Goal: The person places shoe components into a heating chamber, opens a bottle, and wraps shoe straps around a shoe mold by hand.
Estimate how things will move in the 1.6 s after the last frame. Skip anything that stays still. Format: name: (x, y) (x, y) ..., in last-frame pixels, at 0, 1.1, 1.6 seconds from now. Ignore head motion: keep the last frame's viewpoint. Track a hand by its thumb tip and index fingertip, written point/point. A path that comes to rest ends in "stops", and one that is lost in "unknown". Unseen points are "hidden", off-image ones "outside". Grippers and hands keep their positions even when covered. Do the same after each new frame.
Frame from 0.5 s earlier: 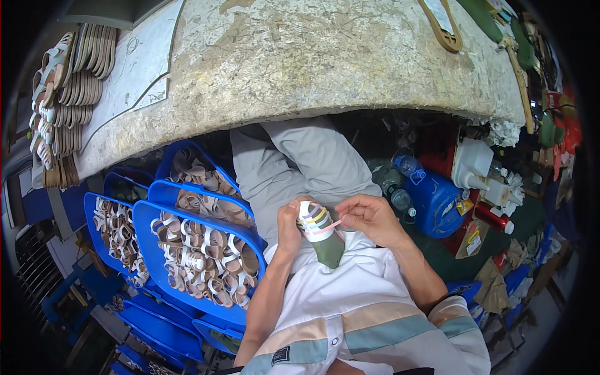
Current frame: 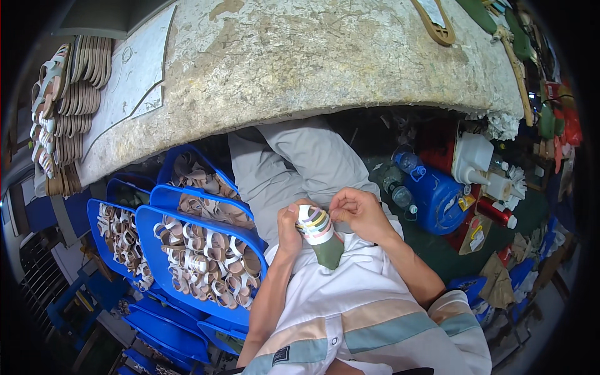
green shoe mold with multicolored sandal straps: (321, 236) (318, 230) (316, 180)
left hand: (291, 204)/(315, 215) (283, 200)/(308, 210) (245, 149)/(297, 128)
right hand: (333, 213)/(332, 207) (321, 270)/(321, 217) (346, 202)/(317, 180)

